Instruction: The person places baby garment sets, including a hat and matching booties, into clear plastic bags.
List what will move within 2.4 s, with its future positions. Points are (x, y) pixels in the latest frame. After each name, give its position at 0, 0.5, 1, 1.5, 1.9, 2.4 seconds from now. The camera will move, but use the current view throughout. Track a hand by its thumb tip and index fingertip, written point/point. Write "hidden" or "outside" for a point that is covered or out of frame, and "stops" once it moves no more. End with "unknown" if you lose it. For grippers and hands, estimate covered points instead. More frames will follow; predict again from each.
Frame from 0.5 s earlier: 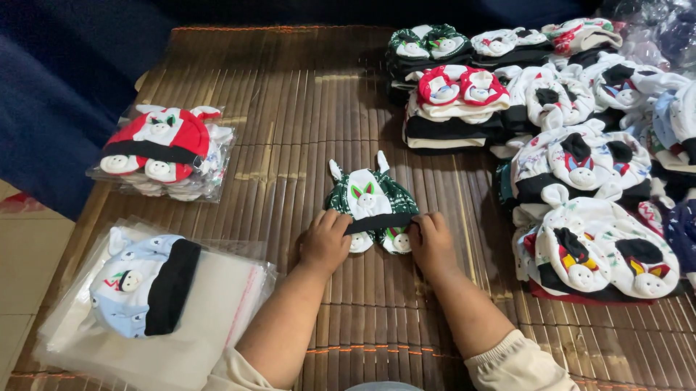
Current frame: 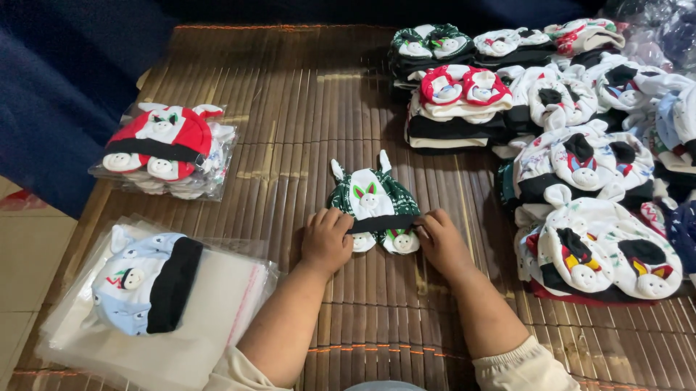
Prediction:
left hand: (344, 235)/(347, 229) (342, 241)/(345, 234) (365, 228)/(356, 196) (362, 229)/(345, 198) (260, 305)/(244, 260) (219, 310)/(218, 276)
right hand: (418, 230)/(416, 222) (415, 248)/(418, 240) (372, 227)/(370, 199) (366, 227)/(366, 199) (362, 228)/(363, 201) (352, 229)/(360, 201)

